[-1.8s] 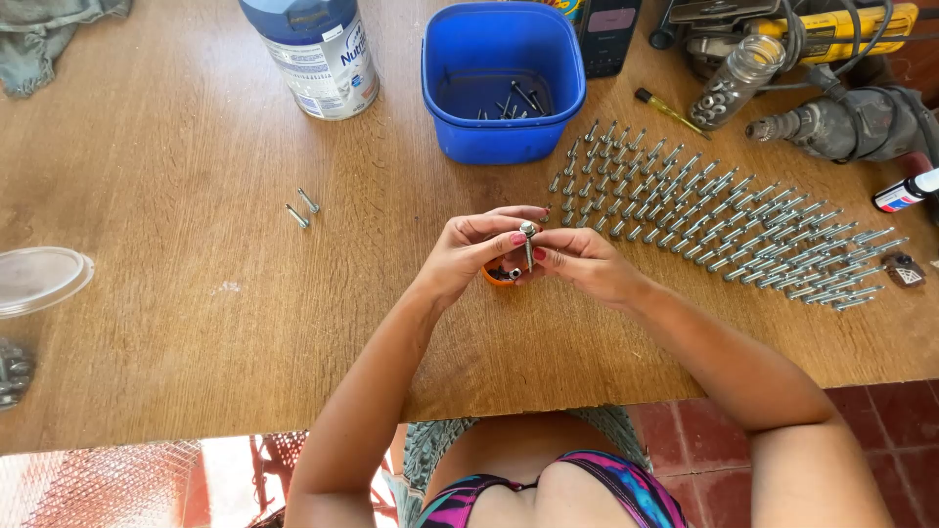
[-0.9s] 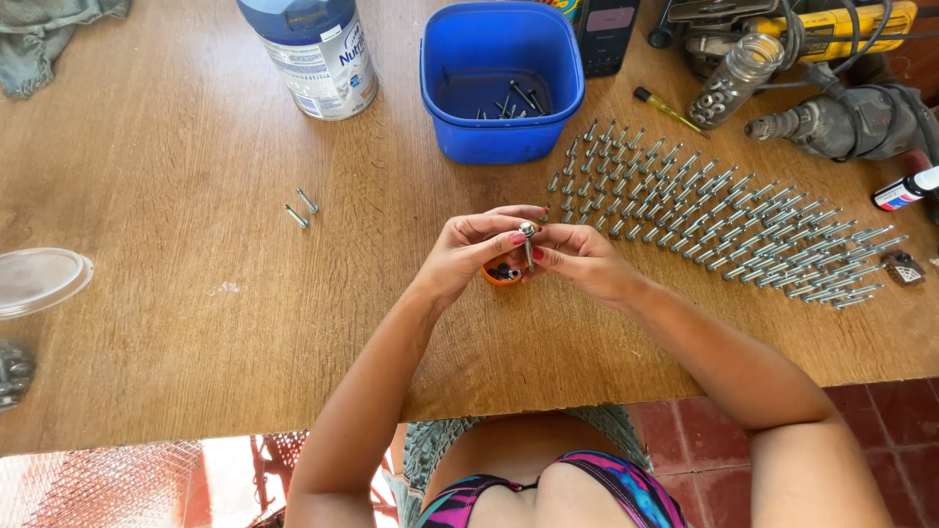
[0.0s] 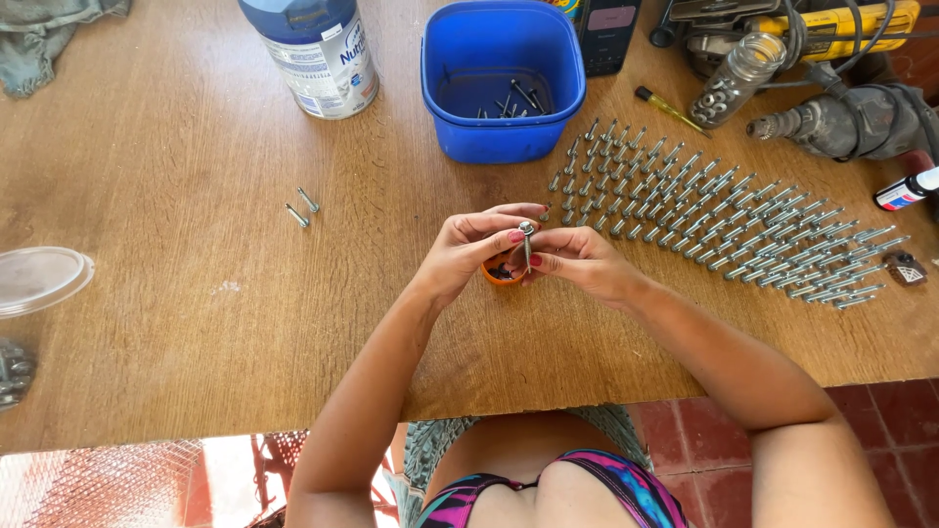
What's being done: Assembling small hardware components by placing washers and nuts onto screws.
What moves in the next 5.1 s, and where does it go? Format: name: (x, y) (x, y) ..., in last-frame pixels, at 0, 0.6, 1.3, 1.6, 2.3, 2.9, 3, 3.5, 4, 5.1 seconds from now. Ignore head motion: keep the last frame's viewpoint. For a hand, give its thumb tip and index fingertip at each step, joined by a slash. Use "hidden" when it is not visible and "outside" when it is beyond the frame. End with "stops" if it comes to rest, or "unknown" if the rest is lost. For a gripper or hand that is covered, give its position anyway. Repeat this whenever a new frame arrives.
silver screw with washer: (527, 243) (532, 247) (529, 228) (538, 201) (524, 161) hidden hidden hidden hidden hidden
silver hex-head screw: (308, 199) (308, 199) (308, 199) (308, 199) (308, 199) (308, 199) (308, 199) (308, 204) (330, 162) (537, 219)
left hand: (520, 239)/(533, 226) (528, 247)/(541, 234) (511, 219)/(515, 186) (495, 242)/(499, 224) (491, 264)/(497, 261) (486, 265)/(495, 269) (488, 264)/(498, 268) (513, 263)/(512, 265) (519, 255)/(513, 248) (510, 217)/(511, 201)
right hand: (528, 261)/(512, 256) (522, 272)/(519, 259) (532, 248)/(527, 238) (542, 222)/(535, 218) (542, 160)/(535, 149) (509, 103)/(489, 116) (472, 97)/(463, 98) (317, 196)/(291, 186) (333, 172)/(323, 160) (549, 222)/(546, 215)

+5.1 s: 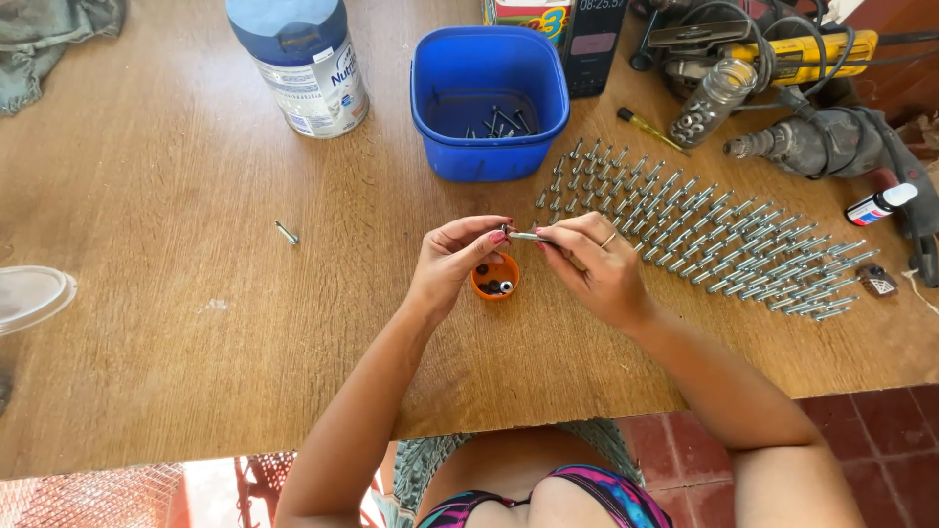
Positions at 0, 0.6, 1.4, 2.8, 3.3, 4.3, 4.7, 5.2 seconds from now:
left hand: (502, 235)/(503, 219) (519, 250)/(518, 228) stops

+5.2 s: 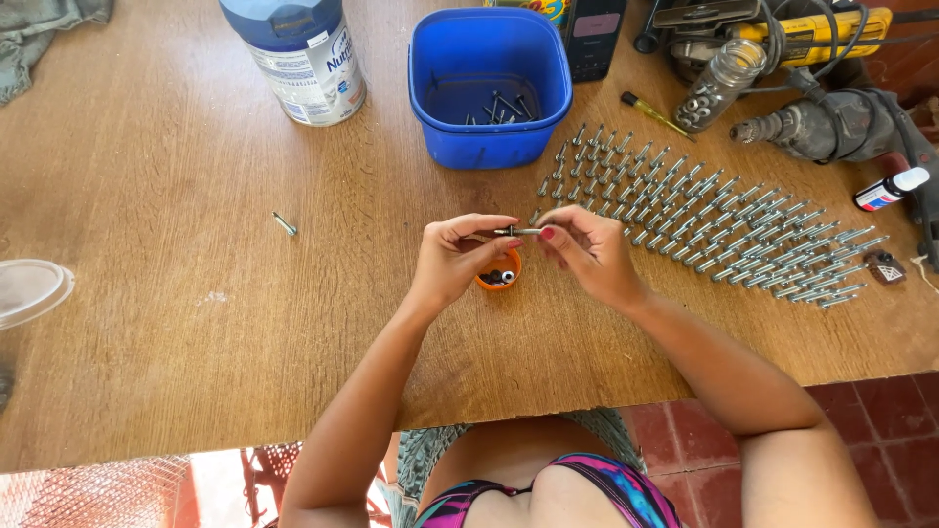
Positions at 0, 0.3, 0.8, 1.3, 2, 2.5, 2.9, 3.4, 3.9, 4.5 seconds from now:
right hand: (544, 227)/(535, 236) (535, 235)/(538, 221) (551, 225)/(555, 268) (536, 236)/(540, 227) (550, 228)/(543, 246) (535, 236)/(537, 225) (543, 232)/(539, 246) (532, 239)/(535, 224) (542, 231)/(541, 258) (537, 235)/(539, 222)

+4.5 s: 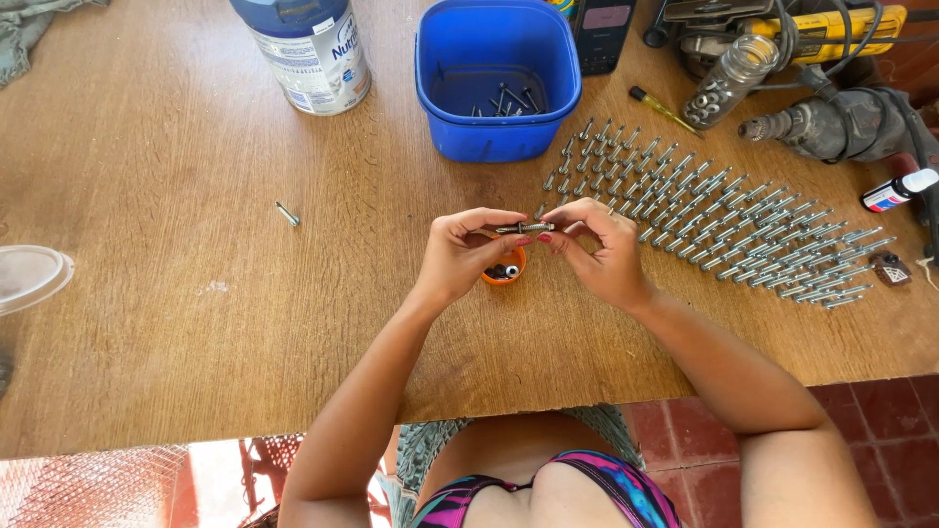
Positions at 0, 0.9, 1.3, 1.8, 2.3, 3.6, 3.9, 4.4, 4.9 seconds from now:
small black and metal washer: (521, 227) (533, 245) (531, 231) (534, 237) (536, 238) (522, 230) (526, 237) (521, 228) (531, 240)
left hand: (526, 242)/(522, 218) (538, 256)/(536, 233) (529, 235)/(535, 216) (534, 242)/(541, 226) (536, 243)/(538, 226) (530, 244)/(524, 222) (534, 248)/(530, 226) (526, 241)/(520, 220) (538, 252)/(534, 230)
right hand: (544, 229)/(547, 216) (560, 215)/(561, 262) (542, 237)/(518, 242) (535, 250)/(528, 249) (536, 249)/(527, 237) (542, 233)/(542, 225) (552, 220)/(552, 263) (540, 232)/(544, 223) (554, 224)/(555, 251)

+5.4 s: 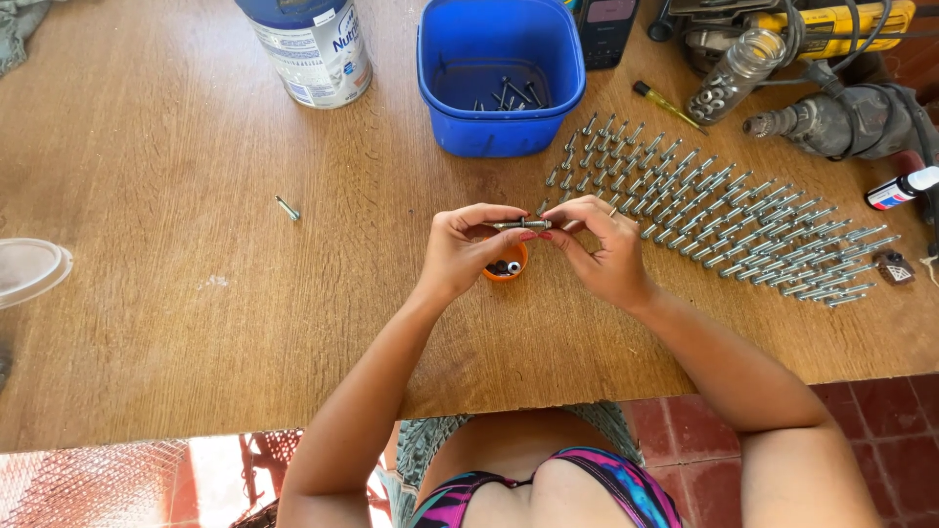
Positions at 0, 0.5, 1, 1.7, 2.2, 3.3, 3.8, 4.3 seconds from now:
small black and metal washer: (522, 223) (531, 234) (524, 225) (534, 239) (531, 224) stops
left hand: (531, 237)/(524, 215) (537, 248)/(531, 222) (531, 239)/(526, 214) (539, 249)/(536, 231) (530, 229)/(532, 212) (533, 240)/(539, 225) stops
right hand: (544, 228)/(545, 214) (554, 218)/(552, 258) (543, 230)/(545, 216) (555, 212)/(567, 261) (540, 240)/(521, 232) (529, 252)/(520, 241) stops

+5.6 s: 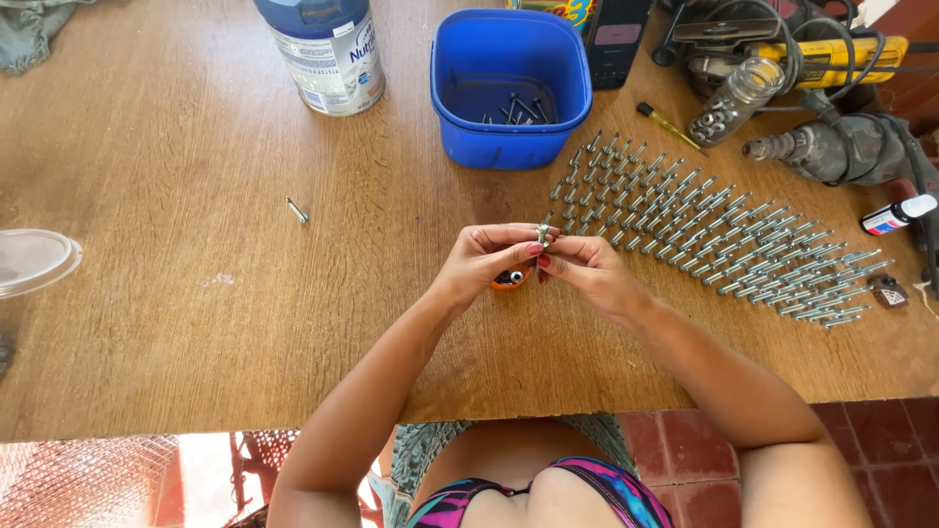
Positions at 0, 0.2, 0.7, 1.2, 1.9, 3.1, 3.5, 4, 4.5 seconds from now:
right hand: (540, 260)/(529, 252) (536, 265)/(530, 255) (539, 259)/(525, 251) (539, 260)/(533, 251) (541, 261)/(529, 252) (531, 279)/(532, 261) (537, 269)/(525, 259) (528, 287)/(526, 260) (538, 269)/(527, 258)

